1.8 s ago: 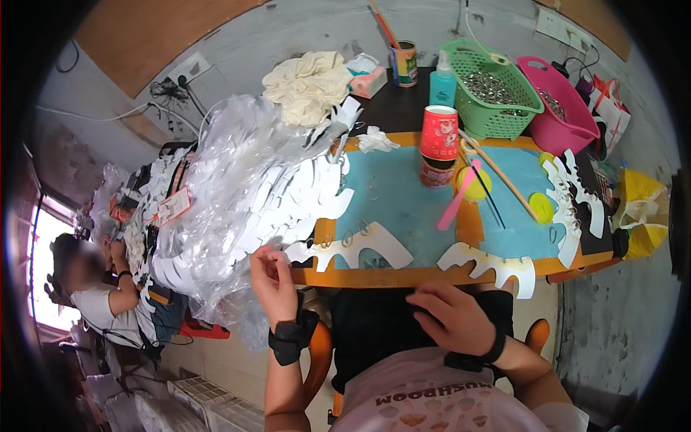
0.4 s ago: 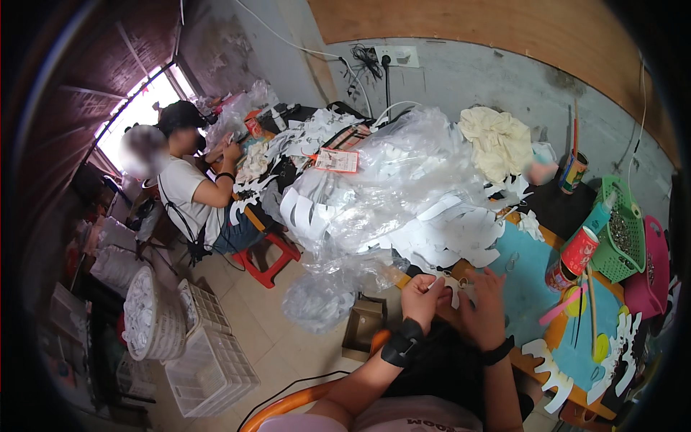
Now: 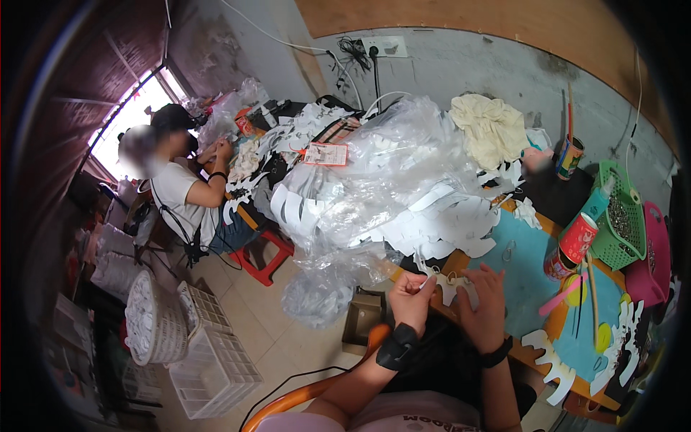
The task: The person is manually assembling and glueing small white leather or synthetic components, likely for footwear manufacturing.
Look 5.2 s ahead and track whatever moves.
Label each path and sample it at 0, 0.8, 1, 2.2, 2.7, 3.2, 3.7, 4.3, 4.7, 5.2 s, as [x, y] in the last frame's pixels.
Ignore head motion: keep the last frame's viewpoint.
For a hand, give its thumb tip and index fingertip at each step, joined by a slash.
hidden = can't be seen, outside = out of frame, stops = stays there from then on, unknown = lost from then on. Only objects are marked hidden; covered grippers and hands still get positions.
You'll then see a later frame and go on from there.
left hand: [432, 278]/[427, 280] [430, 281]/[422, 284] [431, 282]/[424, 285] [442, 307]/[433, 282] [437, 295]/[449, 264] [441, 296]/[454, 280] [436, 307]/[451, 296] [438, 306]/[451, 294] [437, 305]/[449, 296] [437, 311]/[447, 300]
right hand: [461, 292]/[465, 273] [456, 296]/[462, 282] [455, 295]/[459, 282] [465, 287]/[468, 284] [448, 298]/[450, 288] [454, 313]/[453, 303] [457, 314]/[455, 298] [461, 311]/[458, 298] [460, 305]/[455, 288] [460, 316]/[457, 301]

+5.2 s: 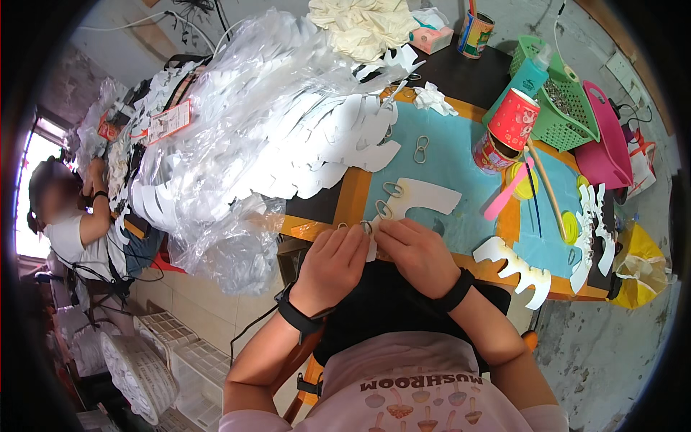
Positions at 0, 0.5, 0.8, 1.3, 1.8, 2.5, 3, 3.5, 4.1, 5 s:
left hand: [357, 251]/[364, 236] [353, 260]/[361, 241] [353, 255]/[361, 240] [356, 258]/[364, 242] [355, 261]/[365, 245] [360, 267]/[368, 248] [360, 269]/[367, 250] [355, 270]/[366, 248] [347, 234]/[359, 218] [343, 256]/[355, 238]
right hand: [388, 250]/[377, 234] [369, 232]/[375, 225] [378, 236]/[384, 230] [380, 232]/[383, 221] [381, 225]/[387, 222] [385, 228]/[391, 222] [389, 243]/[378, 222] [391, 261]/[382, 229] stops

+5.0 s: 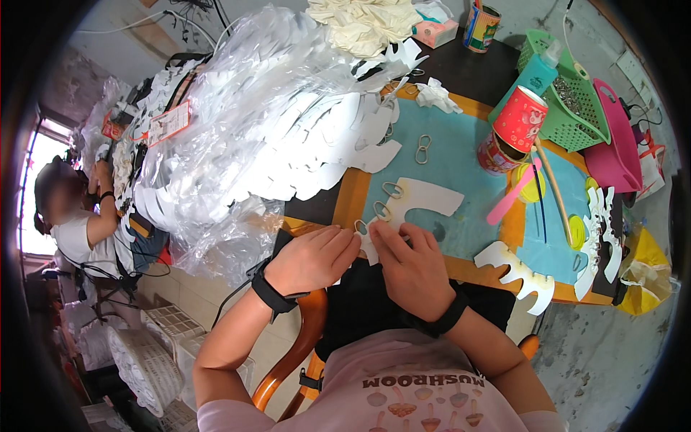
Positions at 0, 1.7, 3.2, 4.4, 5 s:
left hand: [342, 257]/[354, 239] [351, 266]/[359, 245] [352, 265]/[365, 246] [353, 264]/[355, 238] [342, 257]/[331, 236]
right hand: [389, 260]/[379, 230] [391, 264]/[371, 239] [382, 264]/[376, 230] [389, 260]/[383, 221] [384, 271]/[364, 246]

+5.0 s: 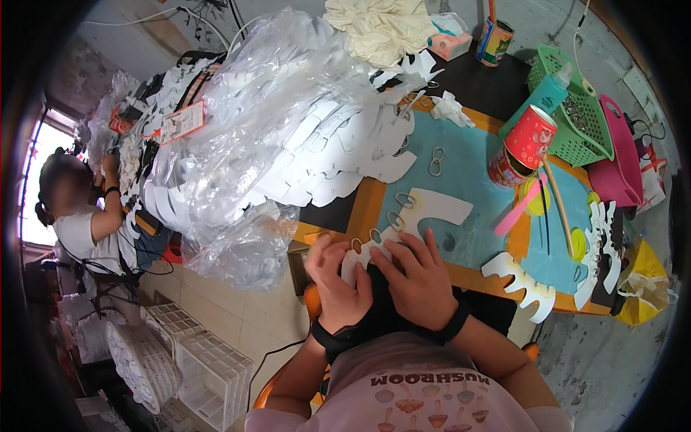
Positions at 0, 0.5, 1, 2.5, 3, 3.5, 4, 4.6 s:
white scalloped leather piece with metal rings: [385, 238] [390, 240] [397, 252] [403, 291] [403, 306] [400, 308] [399, 301] [401, 299]
left hand: [355, 263]/[347, 242] [364, 258]/[356, 241] [370, 270]/[357, 237] [373, 270]/[378, 275] [377, 287]/[382, 273] [386, 288]/[386, 281] [373, 292]/[371, 290] [395, 299]/[390, 285]
right hand: [394, 277]/[377, 252] [398, 276]/[386, 252] [392, 260]/[391, 250] [405, 289]/[410, 288] [405, 286]/[393, 299] [406, 296]/[401, 300] [414, 288]/[406, 294] [416, 280]/[404, 289]

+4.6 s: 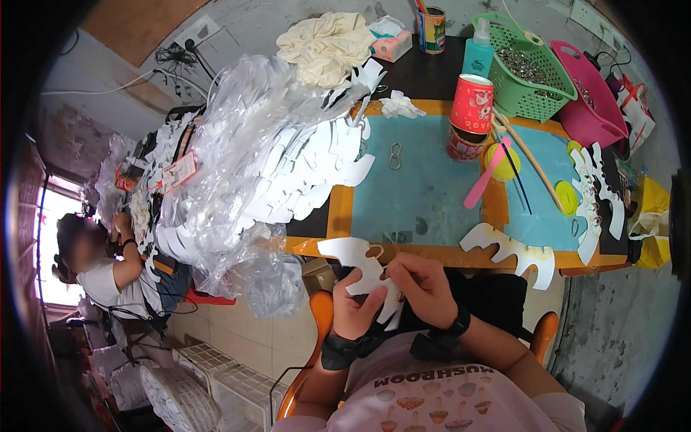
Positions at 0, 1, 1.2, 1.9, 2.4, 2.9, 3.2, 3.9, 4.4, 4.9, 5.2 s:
white scalloped leather piece with metal rings: [387, 289] [388, 298] [388, 305] [389, 298] [390, 301] [395, 304] [393, 294] [387, 282] [399, 280] [378, 271] [370, 271]
left hand: [384, 292]/[376, 279] [371, 289]/[372, 275] [367, 294]/[371, 273] [368, 282]/[371, 288] [381, 290]/[378, 288] [388, 301]/[381, 297] [373, 290]/[367, 277] [373, 288]/[374, 273] [376, 293]/[378, 279] [357, 278]/[349, 271] [352, 275]/[340, 267]
right hand: [392, 268]/[385, 279] [395, 278]/[396, 284] [387, 286]/[385, 296] [398, 279]/[393, 289] [392, 289]/[394, 298] [390, 277]/[391, 296] [395, 272]/[393, 281] [399, 260]/[388, 270] [394, 254]/[386, 249] [408, 260]/[405, 255] [390, 272]/[388, 265]

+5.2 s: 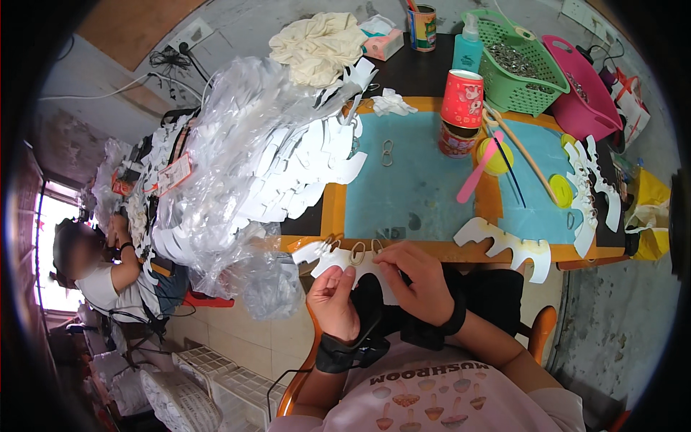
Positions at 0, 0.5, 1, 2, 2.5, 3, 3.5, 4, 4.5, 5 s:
white scalloped leather piece with metal rings: [365, 268] [364, 268] [365, 262] [359, 235] [362, 238] [365, 241] [361, 237] stops
left hand: [348, 273]/[336, 265] [355, 272]/[343, 263] [361, 269]/[342, 243] [364, 239]/[360, 205] [362, 240]/[363, 216] [359, 253]/[367, 232] [362, 259]/[367, 236] [361, 266]/[368, 242] stops
right hand: [385, 268]/[383, 262] [380, 265]/[374, 254] [375, 262]/[372, 252] [379, 240]/[373, 232] [383, 245]/[376, 235] [387, 252]/[377, 240] [393, 257]/[375, 242] [379, 240]/[384, 231] [383, 234]/[385, 227] [381, 234]/[368, 215]

